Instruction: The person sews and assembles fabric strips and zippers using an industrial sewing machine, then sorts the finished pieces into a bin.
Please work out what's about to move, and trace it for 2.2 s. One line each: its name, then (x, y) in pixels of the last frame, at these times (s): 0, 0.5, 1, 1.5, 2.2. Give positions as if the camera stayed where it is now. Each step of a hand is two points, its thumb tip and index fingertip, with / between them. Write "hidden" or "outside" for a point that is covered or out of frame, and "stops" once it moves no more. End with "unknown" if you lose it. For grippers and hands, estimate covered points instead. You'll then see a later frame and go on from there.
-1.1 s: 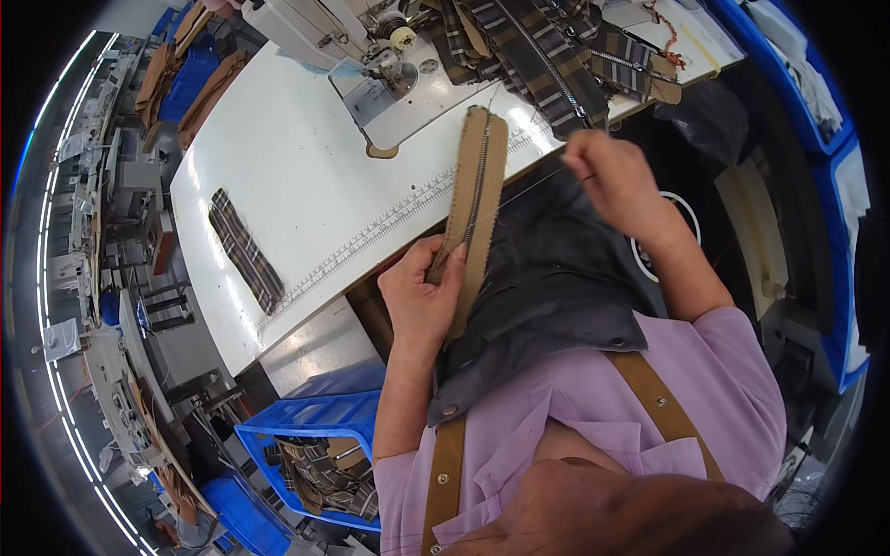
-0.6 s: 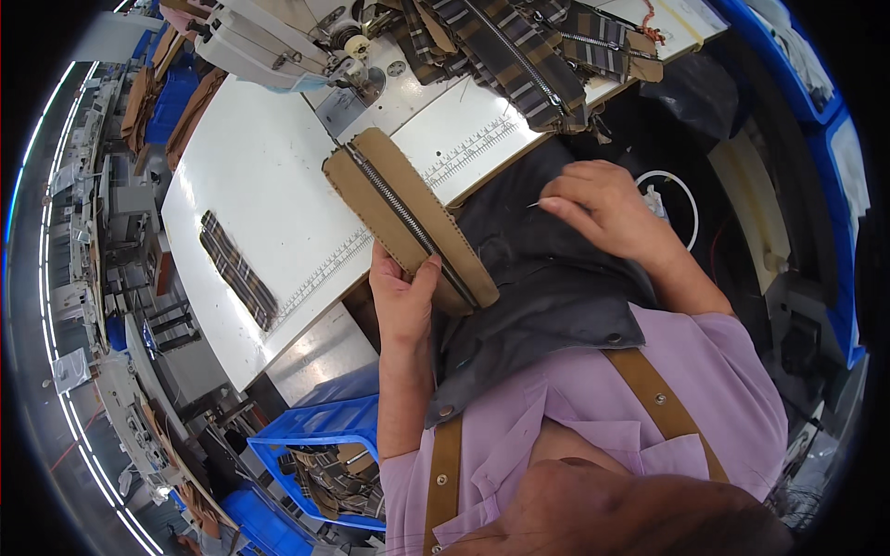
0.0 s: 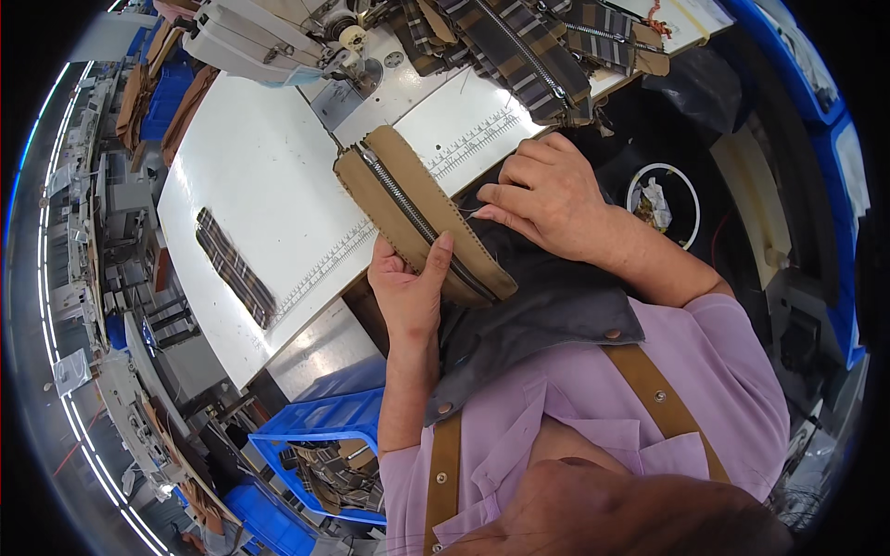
thin metal stitch-picking tool: (473, 213) (468, 235) (495, 233) (554, 195) (549, 221)
right hand: (489, 217)/(496, 200) (482, 232)/(497, 218) (508, 229)/(522, 234) (534, 236)/(519, 181) (531, 204)/(549, 201)

